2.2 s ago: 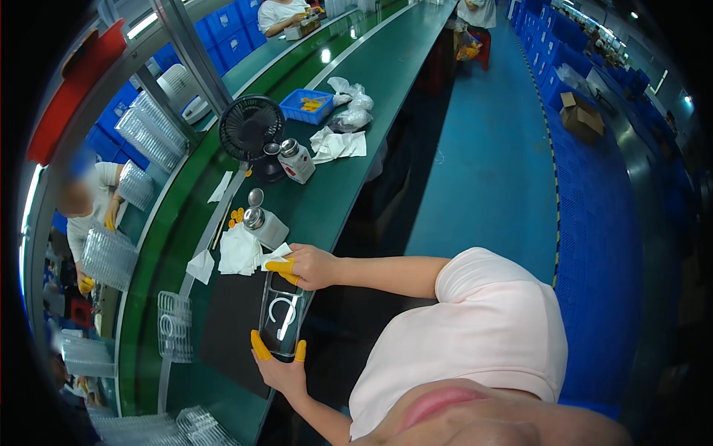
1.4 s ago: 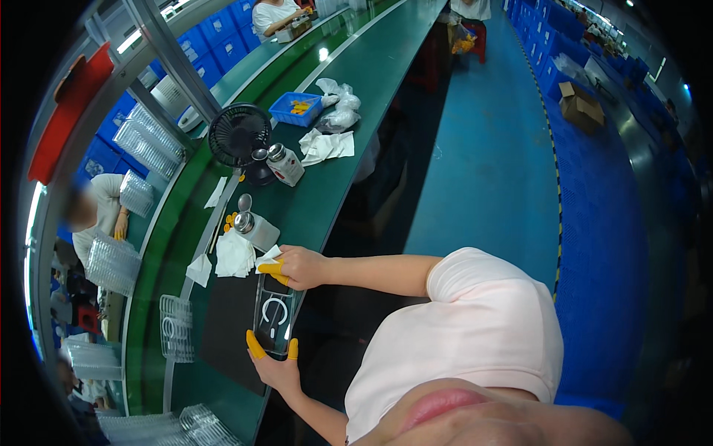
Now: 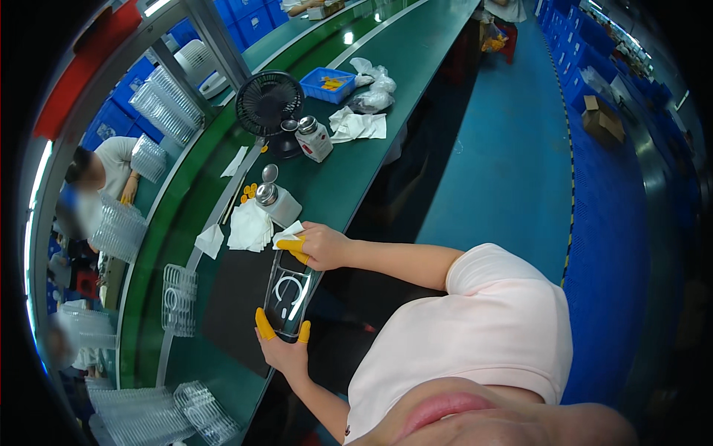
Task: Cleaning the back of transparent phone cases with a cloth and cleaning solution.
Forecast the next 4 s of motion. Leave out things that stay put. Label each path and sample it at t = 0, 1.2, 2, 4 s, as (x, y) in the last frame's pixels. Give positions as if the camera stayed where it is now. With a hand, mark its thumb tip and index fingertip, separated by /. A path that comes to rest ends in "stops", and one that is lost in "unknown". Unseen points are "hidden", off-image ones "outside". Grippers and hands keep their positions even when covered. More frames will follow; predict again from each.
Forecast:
white cleaning cloth: (287, 233) (285, 235) (287, 230) (261, 188)
right hand: (302, 256)/(290, 249) (299, 258)/(299, 256) (294, 256)/(298, 254) (277, 215)/(280, 212)

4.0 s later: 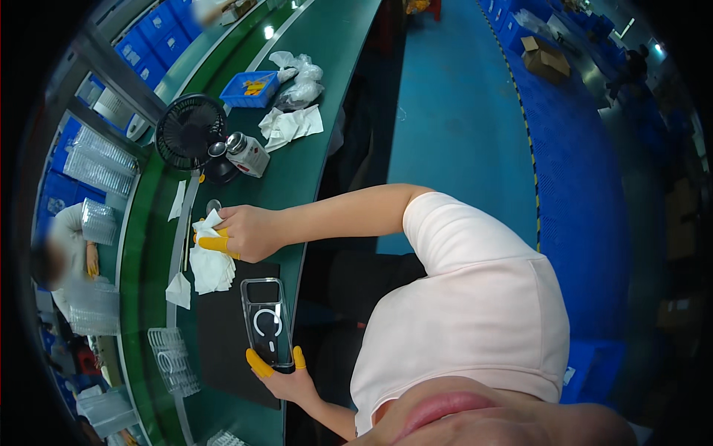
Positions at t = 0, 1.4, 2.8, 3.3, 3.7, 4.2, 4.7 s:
transparent phone case with white ring: (267, 323) (275, 309) (270, 319) stops
white cleaning cloth: (208, 226) (283, 340) (258, 152) (253, 272) (249, 272) (268, 334) (263, 335)
left hand: (296, 351)/(250, 351) (307, 336)/(258, 341) (299, 346)/(249, 350) stops
right hand: (233, 249)/(236, 245) (320, 340)/(309, 344) (285, 166)/(277, 158) (279, 282)/(262, 281) (274, 285)/(274, 282) (301, 340)/(301, 336) (294, 344)/(293, 339)

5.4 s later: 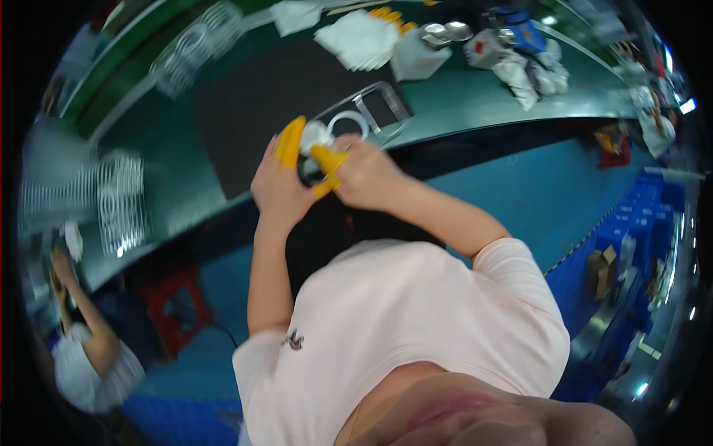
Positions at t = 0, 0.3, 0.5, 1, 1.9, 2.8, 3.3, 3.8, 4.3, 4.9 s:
white cleaning cloth: (316, 137) (330, 131) (356, 121) (327, 125) (346, 131) (323, 123) (344, 126) (342, 123) (339, 119) (337, 128)
right hand: (338, 178)/(337, 171) (350, 169)/(352, 168) (368, 154)/(365, 145) (340, 156)/(334, 146) (368, 162)/(361, 152) (337, 147)/(329, 137) (366, 148)/(360, 139) (353, 140)/(339, 126) (357, 145)/(362, 142) (351, 160)/(348, 152)

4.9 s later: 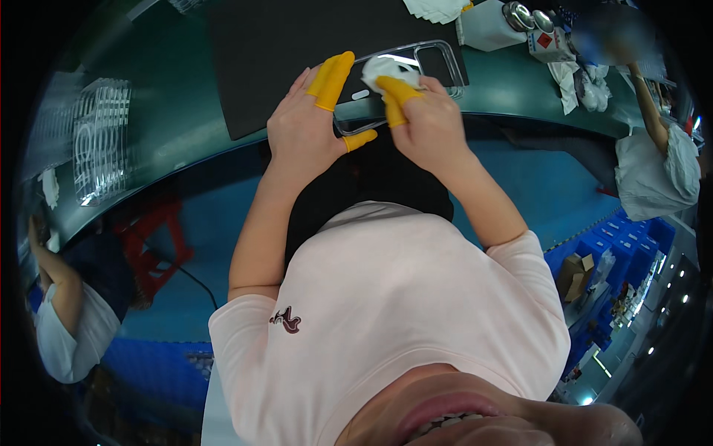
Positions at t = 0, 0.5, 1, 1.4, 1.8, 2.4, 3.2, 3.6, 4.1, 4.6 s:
transparent phone case with white ring: (397, 85) (397, 85) (382, 82) (383, 78) (381, 75) (390, 77) (393, 79) (393, 82) (397, 79) (376, 90)
white cleaning cloth: (387, 72) (400, 74) (492, 61) (503, 61) (474, 72) (543, 34) (490, 44) (422, 63) (361, 109) (455, 52)
left hand: (364, 128)/(344, 64) (361, 128)/(342, 62) (347, 131)/(325, 60) (347, 125)/(328, 58) (350, 125)/(330, 57) (355, 122)/(335, 53) (365, 123)/(334, 54) (360, 126)/(334, 60) (355, 123)/(328, 61) (365, 149)/(306, 99)
right hand: (393, 112)/(392, 102) (417, 106)/(419, 102) (498, 85)/(506, 74) (494, 73)/(491, 63) (504, 77)/(495, 60) (551, 63)/(552, 36) (470, 61)/(476, 57) (416, 101)/(414, 93) (369, 144)/(371, 138) (454, 77)/(453, 66)

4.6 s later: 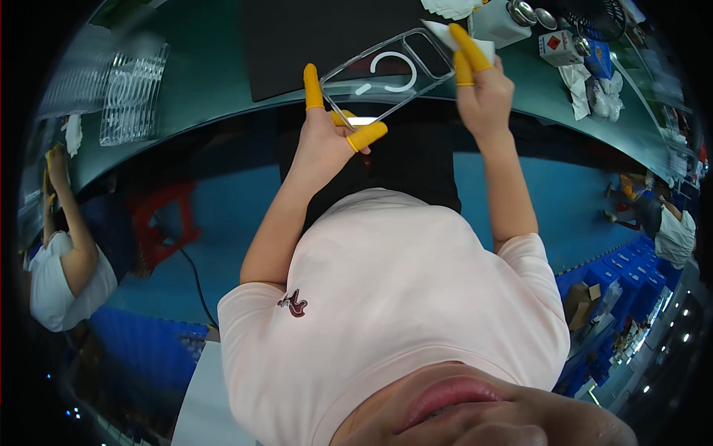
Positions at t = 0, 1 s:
transparent phone case with white ring: (388, 76) (304, 21)
white cleaning cloth: (461, 42) (474, 52)
left hand: (374, 128)/(324, 80) (301, 90)/(246, 42)
right hand: (460, 65)/(459, 56) (473, 76)/(472, 70)

